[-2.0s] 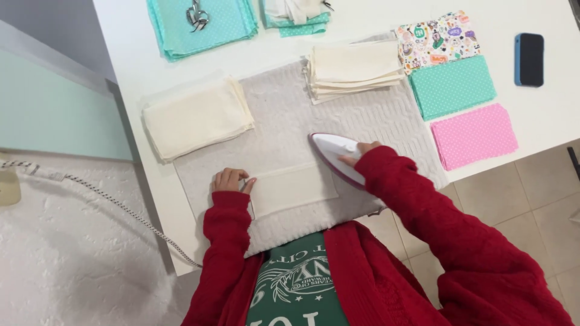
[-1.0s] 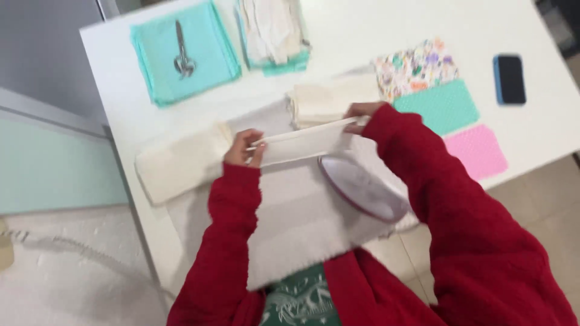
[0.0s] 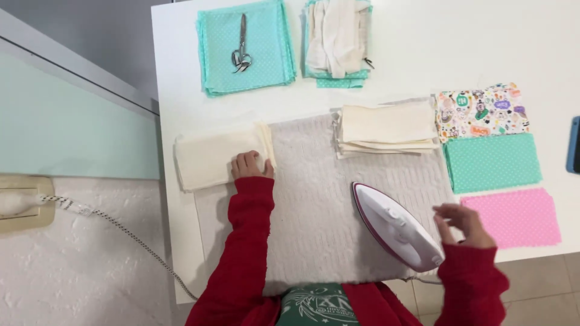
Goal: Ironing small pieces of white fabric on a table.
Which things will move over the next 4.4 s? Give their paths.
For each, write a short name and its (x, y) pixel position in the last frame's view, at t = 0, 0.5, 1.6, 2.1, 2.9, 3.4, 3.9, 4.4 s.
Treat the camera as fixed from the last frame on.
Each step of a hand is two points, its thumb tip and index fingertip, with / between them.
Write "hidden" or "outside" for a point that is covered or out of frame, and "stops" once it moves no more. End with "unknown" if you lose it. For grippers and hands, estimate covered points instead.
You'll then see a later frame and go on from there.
white and magenta iron: (397, 226) (397, 226) (447, 261) (452, 275) (346, 249) (345, 247) (294, 250) (282, 246)
small white fabric piece: (220, 158) (222, 158) (286, 194) (340, 222) (295, 240) (299, 236) stops
left hand: (266, 162)/(258, 156) (256, 161)/(254, 158) (322, 189)/(317, 188) (299, 216)/(298, 211) (271, 244)/(268, 223) (276, 248)/(267, 221) (261, 258)/(254, 227) (238, 254)/(243, 247)
right hand: (438, 221)/(445, 210) (405, 235)/(413, 217) (449, 265)/(461, 266) (452, 277)/(464, 278) (344, 250)/(360, 250) (342, 235)/(358, 237) (287, 245)/(306, 241) (277, 241)/(294, 237)

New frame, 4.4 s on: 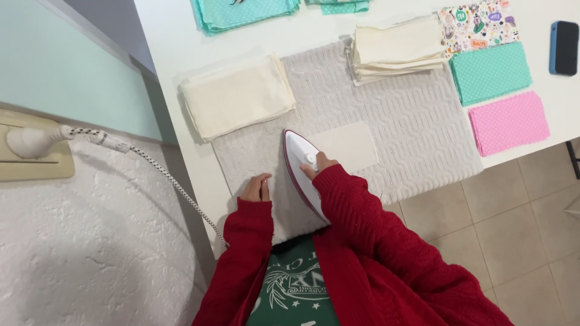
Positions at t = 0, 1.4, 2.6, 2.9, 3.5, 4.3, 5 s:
white and magenta iron: (306, 170) (408, 129) (441, 120) stops
small white fabric piece: (331, 151) (331, 151) (334, 163) (330, 161) stops
left hand: (266, 182)/(269, 175) (321, 172)/(316, 148) (295, 162)/(292, 148) (287, 157)/(286, 149) (287, 149)/(289, 147) (363, 169)/(361, 141) (361, 169)/(359, 143)
right hand: (300, 168)/(313, 165) (405, 121)/(413, 122) (366, 151)/(365, 146) (356, 150)/(357, 144) (366, 139)/(366, 136) (368, 139)/(364, 143) (404, 125)/(402, 126)

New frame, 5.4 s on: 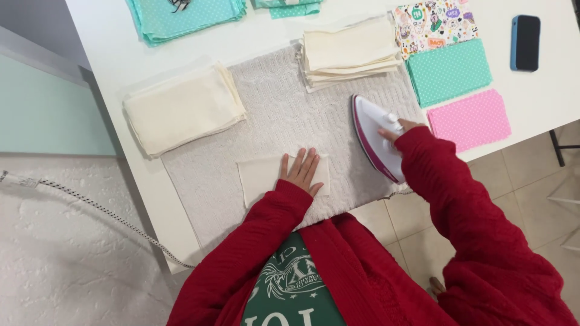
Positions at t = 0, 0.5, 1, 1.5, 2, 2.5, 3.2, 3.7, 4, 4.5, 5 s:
white and magenta iron: (381, 138) (346, 160) (343, 158) (355, 158) (354, 162) (349, 157) (336, 153) (325, 154) (318, 154) (300, 158) (286, 162)
small white fabric piece: (283, 178) (283, 178) (283, 178) (283, 178) (283, 178) (283, 178) (290, 186) stops
left hand: (321, 185)/(317, 159) (322, 184)/(318, 159) (322, 183)/(316, 160) (321, 183)/(320, 162) (320, 182)/(316, 162) (287, 169)/(285, 156) (246, 172)/(247, 169) (245, 170)/(245, 169) (246, 170)/(244, 169) (243, 170)/(243, 170) (237, 172)/(238, 172)
right hand: (375, 137)/(393, 129) (344, 159)/(359, 154) (342, 155)/(359, 150) (355, 159)/(370, 152) (356, 167)/(369, 155) (353, 166)/(364, 153) (344, 163)/(352, 147) (334, 164)/(341, 149) (326, 164)/(333, 149) (306, 167)/(316, 152) (292, 170)/(303, 154)

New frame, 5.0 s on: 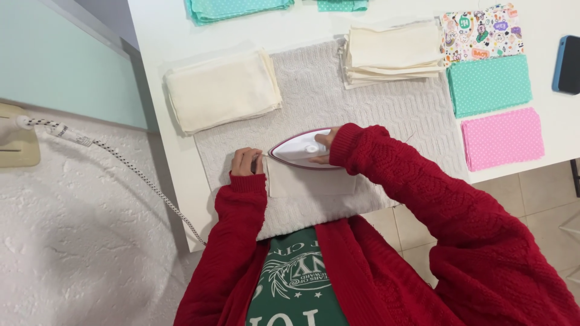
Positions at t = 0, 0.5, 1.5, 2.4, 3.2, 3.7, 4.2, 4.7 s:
white and magenta iron: (310, 149) (295, 152) (279, 157) (278, 157) (278, 157) (297, 155) (337, 149) (340, 148)
left hand: (259, 154)/(261, 154) (230, 174)/(240, 187) (236, 179)/(237, 194) (234, 180)/(236, 195) (231, 180)/(236, 195) (232, 179)/(243, 169) (265, 174)/(259, 150) (264, 172)/(260, 150)
right hand: (313, 159)/(325, 145) (296, 161)/(308, 148) (277, 168)/(290, 153) (276, 167)/(291, 153) (277, 166)/(290, 152) (292, 163)/(308, 147) (334, 154)/(350, 142) (338, 154)/(353, 144)

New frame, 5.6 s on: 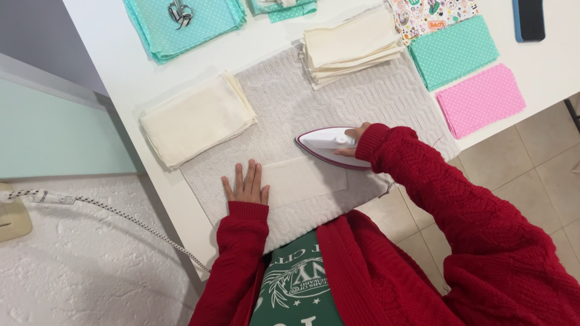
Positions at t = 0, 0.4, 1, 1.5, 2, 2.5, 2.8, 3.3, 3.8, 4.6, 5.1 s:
white and magenta iron: (337, 147) (337, 146) (345, 144) (355, 130) (328, 148) (282, 166) (278, 164) (271, 166) (271, 165) (294, 162) (371, 139)
left hand: (267, 185)/(259, 165) (267, 185)/(259, 165) (266, 185)/(258, 165) (265, 186)/(258, 166) (265, 186)/(256, 167) (247, 188)/(228, 172) (287, 180)/(281, 155) (289, 166)/(296, 141) (288, 165)/(294, 139) (277, 181)/(262, 157) (284, 186)/(266, 165)
right hand: (336, 151)/(350, 138) (335, 152)/(348, 137) (343, 146)/(358, 135) (348, 127)/(365, 120) (327, 154)/(340, 142) (282, 175)/(291, 158) (279, 173)/(288, 156) (287, 169)/(298, 154) (316, 168)/(324, 154) (292, 168)/(306, 153) (368, 137)/(383, 130)

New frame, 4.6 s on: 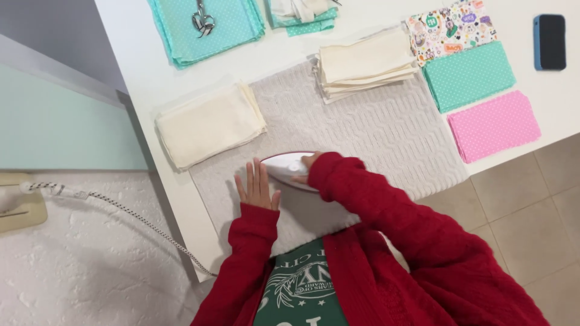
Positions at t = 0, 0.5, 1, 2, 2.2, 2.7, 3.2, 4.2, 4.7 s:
white and magenta iron: (297, 170) (376, 153) (400, 153) stops
small white fabric piece: (305, 194) (305, 194) (308, 178) (350, 182) (301, 197) (293, 198) (304, 190) stops
left hand: (280, 188)/(266, 163) (286, 193)/(270, 171) (336, 164)/(333, 156) (314, 191)/(303, 168) (287, 209)/(274, 189) (266, 189)/(264, 186) (263, 185)/(262, 180) (328, 187)/(328, 164) (332, 192)/(330, 167)
right hand: (295, 176)/(310, 162) (373, 151)/(389, 145) (373, 162)/(384, 151) (327, 165)/(328, 153) (286, 184)/(282, 174) (310, 179)/(308, 167) (338, 162)/(338, 157) (337, 164)/(335, 167) (342, 164)/(338, 167)

